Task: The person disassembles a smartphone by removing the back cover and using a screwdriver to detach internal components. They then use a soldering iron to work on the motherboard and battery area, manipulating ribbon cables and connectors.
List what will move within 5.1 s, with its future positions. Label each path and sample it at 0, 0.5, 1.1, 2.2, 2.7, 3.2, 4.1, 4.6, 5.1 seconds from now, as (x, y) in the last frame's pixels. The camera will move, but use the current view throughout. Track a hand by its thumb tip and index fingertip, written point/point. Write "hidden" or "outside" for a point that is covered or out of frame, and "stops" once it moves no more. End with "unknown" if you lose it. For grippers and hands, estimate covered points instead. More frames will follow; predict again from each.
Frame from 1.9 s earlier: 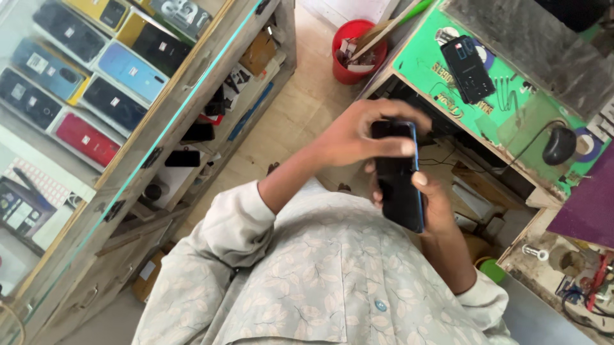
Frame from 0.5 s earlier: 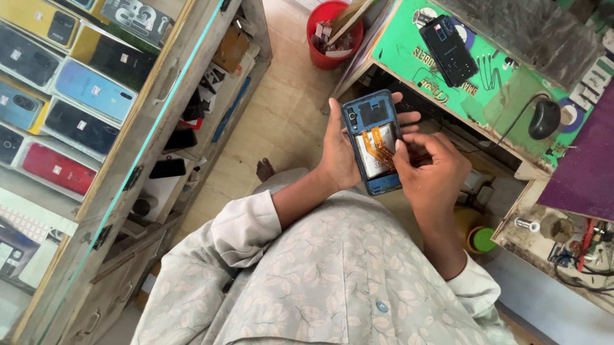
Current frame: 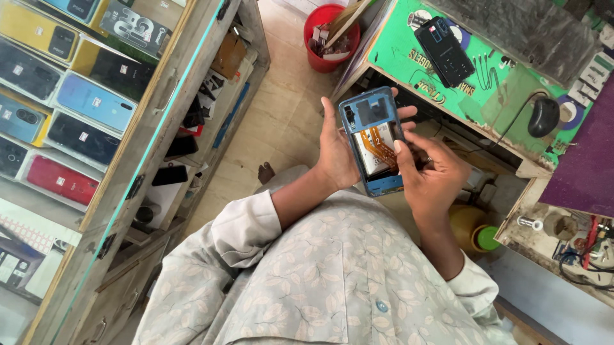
smartphone with orange ribbon cables: (375, 143) (364, 145) (393, 172) (449, 219) (500, 275) (521, 279) (461, 252) (460, 271) (477, 276)
blue plastic phone frame: (375, 141) (474, 124) (521, 93) (499, 106) (499, 106) (499, 106) hidden hidden hidden
left hand: (318, 94)/(395, 87) (326, 95)/(383, 91) (397, 168)/(410, 147) (454, 216)/(466, 200) (506, 274)/(515, 267) (527, 280)/(536, 272) (462, 252)/(471, 245) (464, 271)/(471, 262) (483, 275)/(491, 267)
right hand: (399, 143)/(407, 133) (499, 133)/(507, 127) (536, 84)/(545, 82) (509, 174)/(516, 173) (541, 265)/(549, 263) (585, 258)/(592, 256) (578, 210)/(571, 206) unknown

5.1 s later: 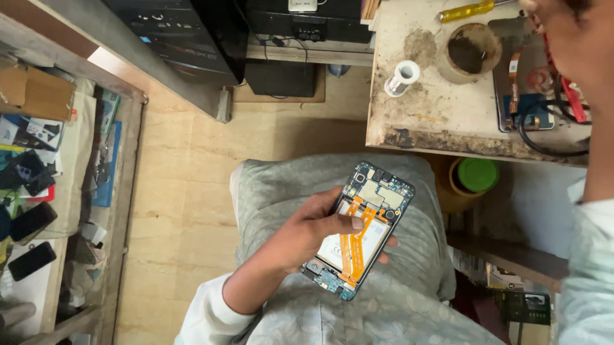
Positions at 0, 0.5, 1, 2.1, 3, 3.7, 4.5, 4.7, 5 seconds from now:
smartphone with orange ribbon cables: (358, 231) (361, 228) (357, 227) (375, 230) (379, 251) stops
long metal tweezers: hidden (552, 41) (530, 33) (513, 177) (459, 229) (463, 235) stops
left hand: (360, 223)/(384, 202) (364, 219)/(387, 206) (359, 219)/(381, 203) (373, 225)/(401, 206) (385, 250)/(405, 232) (386, 254)/(407, 239) stops
right hand: outside (535, 45)/(549, 35) (504, 42)/(511, 38) (533, 177)/(524, 178) (451, 230)/(462, 217) (455, 235)/(467, 223) stops

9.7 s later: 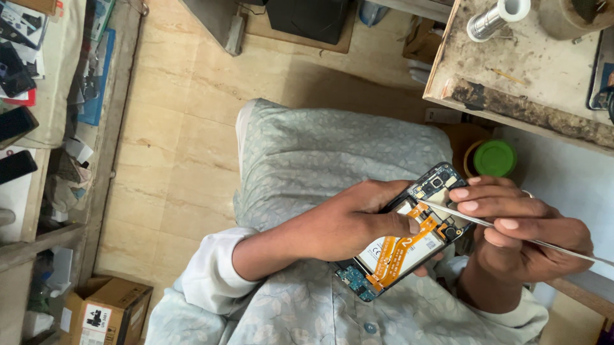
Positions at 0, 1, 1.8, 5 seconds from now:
smartphone with orange ribbon cables: (405, 232) (404, 231) (406, 232) (362, 211)
long metal tweezers: (508, 229) (505, 227) (506, 225) (564, 57)
left hand: (416, 231)/(442, 213) (416, 230)/(441, 220) (413, 231)/(440, 217) (367, 202)/(394, 187)
right hand: (495, 231)/(513, 215) (489, 226)/(502, 211) (494, 224)/(509, 213) outside

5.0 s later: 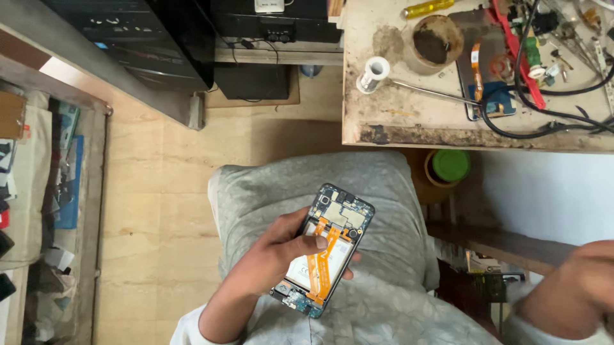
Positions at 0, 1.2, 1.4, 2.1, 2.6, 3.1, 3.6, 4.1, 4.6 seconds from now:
smartphone with orange ribbon cables: (322, 251) (329, 240) (334, 234) (333, 235) (331, 236) (331, 238) (330, 239) (330, 240) (348, 225)
blue and yellow soldering iron: hidden (519, 158) (511, 154) (458, 138) (462, 134) (463, 131) (464, 131) (473, 131) (521, 143)
left hand: (323, 242)/(345, 222) (329, 232)/(351, 216) (333, 227)/(353, 212) (333, 229)/(353, 212) (331, 232)/(352, 211) (332, 232)/(352, 215) (330, 233)/(352, 214) (329, 235)/(352, 215) (352, 214)/(369, 207)
right hand: outside (540, 174)/(516, 171) (537, 168)/(508, 167) (452, 131)/(457, 122) (457, 129)/(463, 121) (460, 127)/(463, 119) (460, 127)/(464, 121) (483, 129)/(476, 126) (544, 155)/(519, 156)

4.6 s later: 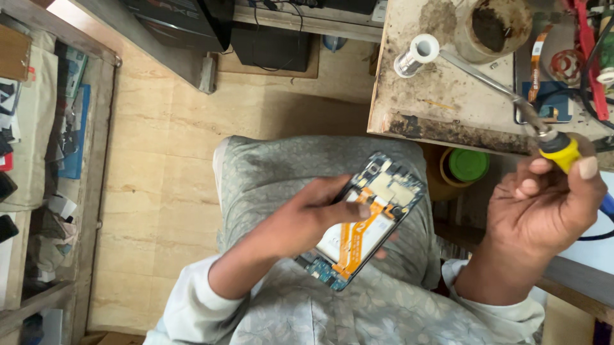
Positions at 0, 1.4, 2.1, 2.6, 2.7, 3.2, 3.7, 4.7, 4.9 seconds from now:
smartphone with orange ribbon cables: (360, 221) (410, 161) stops
blue and yellow soldering iron: (564, 155) (525, 197) stops
left hand: (367, 211)/(386, 205) (420, 149)/(436, 153) (422, 147)/(438, 157) (418, 146)/(439, 150) (417, 147)/(438, 149) (422, 147)/(439, 155) (419, 146)/(440, 148) stops
right hand: (588, 171)/(558, 169) (557, 221)/(537, 187) (552, 218)/(526, 190) (547, 216)/(533, 188) (543, 213)/(523, 184) (547, 223)/(540, 203) (550, 220)/(533, 188) (554, 220)/(535, 191) (554, 221)/(529, 195)

